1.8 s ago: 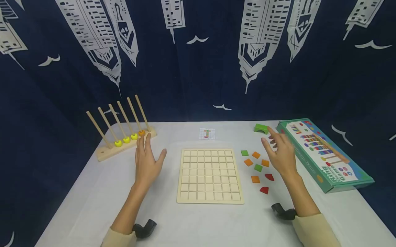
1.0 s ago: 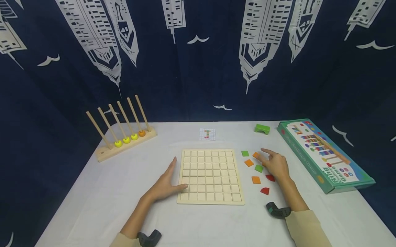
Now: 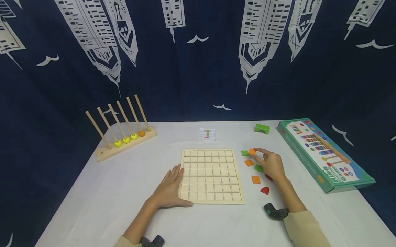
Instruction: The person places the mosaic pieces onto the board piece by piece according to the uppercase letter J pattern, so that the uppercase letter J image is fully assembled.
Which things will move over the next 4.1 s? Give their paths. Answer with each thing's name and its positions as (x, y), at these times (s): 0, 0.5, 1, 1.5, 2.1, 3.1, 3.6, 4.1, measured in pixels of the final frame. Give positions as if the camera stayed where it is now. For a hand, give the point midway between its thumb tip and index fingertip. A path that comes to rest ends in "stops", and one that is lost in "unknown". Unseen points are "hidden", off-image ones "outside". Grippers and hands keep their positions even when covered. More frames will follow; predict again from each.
orange square tile: (252, 152) (218, 157) (201, 157) stops
right hand: (257, 153) (223, 156) (207, 157) (206, 158) (208, 158) (248, 149) (251, 154) (248, 153)

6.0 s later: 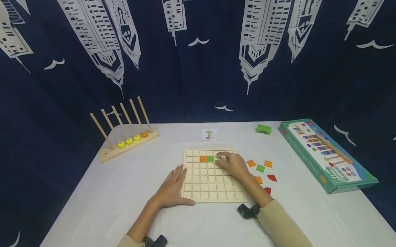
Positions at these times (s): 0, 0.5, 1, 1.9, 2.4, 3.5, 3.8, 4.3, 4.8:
orange square tile: (251, 163) (251, 163) (251, 163) (247, 161) (231, 159) (217, 158) stops
right hand: (220, 158) (246, 159) (256, 163) (253, 162) (236, 160) (222, 158) (227, 158) (256, 160) (271, 163)

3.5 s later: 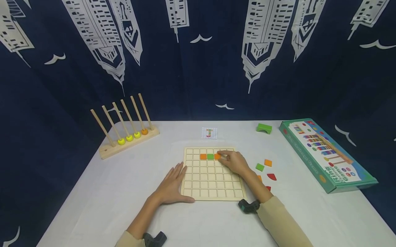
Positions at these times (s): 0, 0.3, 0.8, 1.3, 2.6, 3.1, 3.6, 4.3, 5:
orange square tile: (268, 163) (268, 163) (268, 162) (268, 162) (228, 164) (213, 162) stops
right hand: (222, 156) (228, 156) (256, 158) (271, 162) (232, 164) (217, 162) (215, 162) (238, 163) (266, 169)

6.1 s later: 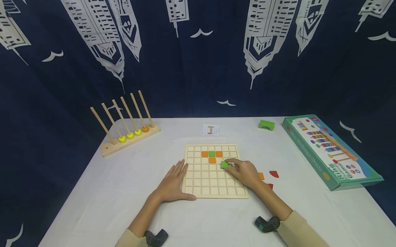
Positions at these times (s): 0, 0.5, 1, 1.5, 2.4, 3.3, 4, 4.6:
green square tile: (224, 165) (214, 165) stops
orange square tile: (261, 176) (261, 176) (261, 176) (261, 176) (259, 175) (247, 172) (217, 172) (213, 173)
right hand: (229, 165) (218, 166) (217, 167) (224, 166) (262, 175) (252, 173) (221, 174) (217, 174)

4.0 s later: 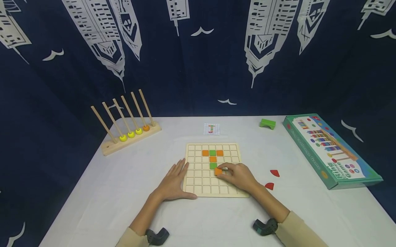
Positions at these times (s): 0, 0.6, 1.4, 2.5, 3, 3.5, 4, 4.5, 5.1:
red quarter-circle tile: (275, 173) (275, 173) (275, 173) (274, 172) (274, 172) (266, 169) (262, 166) (259, 167) (226, 175)
right hand: (222, 173) (217, 173) (235, 171) (278, 173) (280, 173) (270, 170) (267, 167) (262, 168) (228, 177)

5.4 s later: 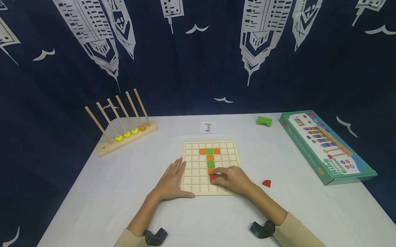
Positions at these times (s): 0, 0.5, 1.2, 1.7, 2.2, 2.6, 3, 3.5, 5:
red quarter-circle tile: (267, 183) (267, 183) (267, 183) (267, 183) (263, 179) (252, 169) (253, 165) (252, 164) (217, 175)
right hand: (216, 179) (214, 180) (243, 176) (268, 183) (266, 179) (255, 170) (259, 166) (259, 166) (223, 176)

